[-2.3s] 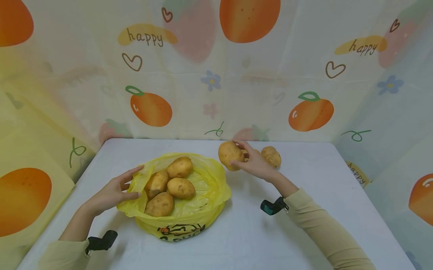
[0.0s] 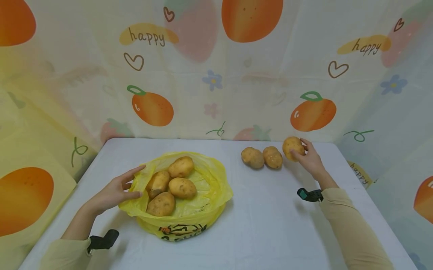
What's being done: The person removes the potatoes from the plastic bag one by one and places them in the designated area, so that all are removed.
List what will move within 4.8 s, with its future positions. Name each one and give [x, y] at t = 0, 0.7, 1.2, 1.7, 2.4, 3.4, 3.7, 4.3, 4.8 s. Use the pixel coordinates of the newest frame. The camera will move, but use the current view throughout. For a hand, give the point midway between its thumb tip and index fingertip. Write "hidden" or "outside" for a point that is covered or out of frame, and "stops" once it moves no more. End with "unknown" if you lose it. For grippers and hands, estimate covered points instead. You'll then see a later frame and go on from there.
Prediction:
yellow-brown potato: [293, 149] [294, 156] [293, 159] [293, 159] hidden [291, 158] stops
right hand: [291, 144] [292, 151] [290, 154] [290, 154] unknown

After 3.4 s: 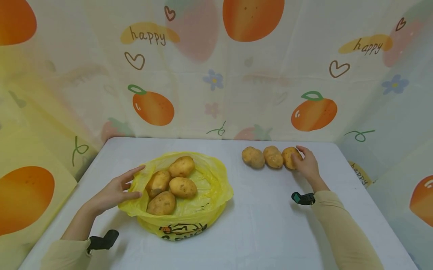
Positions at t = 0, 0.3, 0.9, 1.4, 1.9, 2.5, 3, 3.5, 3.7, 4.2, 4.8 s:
right hand: [291, 150] [287, 147] [275, 137] [256, 134] [235, 136] [211, 145] [194, 155] [182, 162] [179, 163] [177, 171] [177, 179]

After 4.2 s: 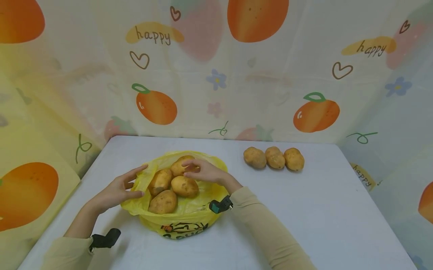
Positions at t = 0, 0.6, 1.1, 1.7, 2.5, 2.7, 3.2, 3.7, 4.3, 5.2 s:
oval golden potato: [185, 187] [185, 187] [185, 186] [185, 185] [190, 172] [193, 169] [204, 164] [223, 160] [240, 165] [253, 175]
right hand: [180, 170] [180, 178] [179, 180] [179, 179] [186, 168] [188, 164] [199, 159] [220, 156] [236, 160] [249, 170]

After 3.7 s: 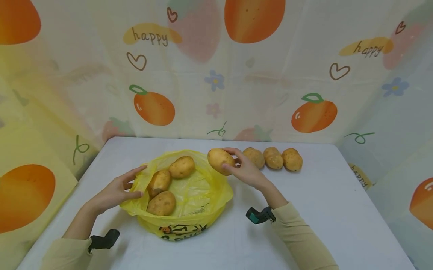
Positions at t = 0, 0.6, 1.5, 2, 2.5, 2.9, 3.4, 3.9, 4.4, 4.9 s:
oval golden potato: [221, 161] [238, 166] [251, 176] [256, 179] [260, 177] stops
right hand: [218, 157] [234, 161] [247, 171] [252, 174] [256, 172] [256, 170] [254, 172] stops

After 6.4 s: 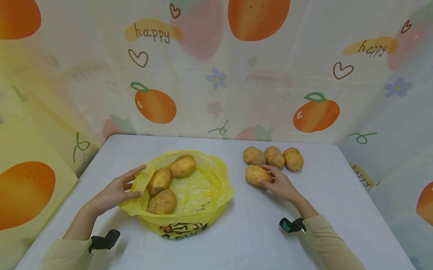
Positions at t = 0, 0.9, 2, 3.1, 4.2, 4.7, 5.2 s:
right hand: [255, 173] [255, 173] [247, 166] [214, 174] [185, 186] [175, 191] [164, 194]

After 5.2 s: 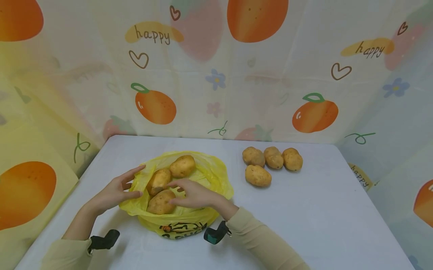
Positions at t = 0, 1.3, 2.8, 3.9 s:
large brownish potato: [162, 202] [161, 205] [161, 204] [180, 192]
right hand: [164, 194] [158, 198] [157, 202] [174, 191]

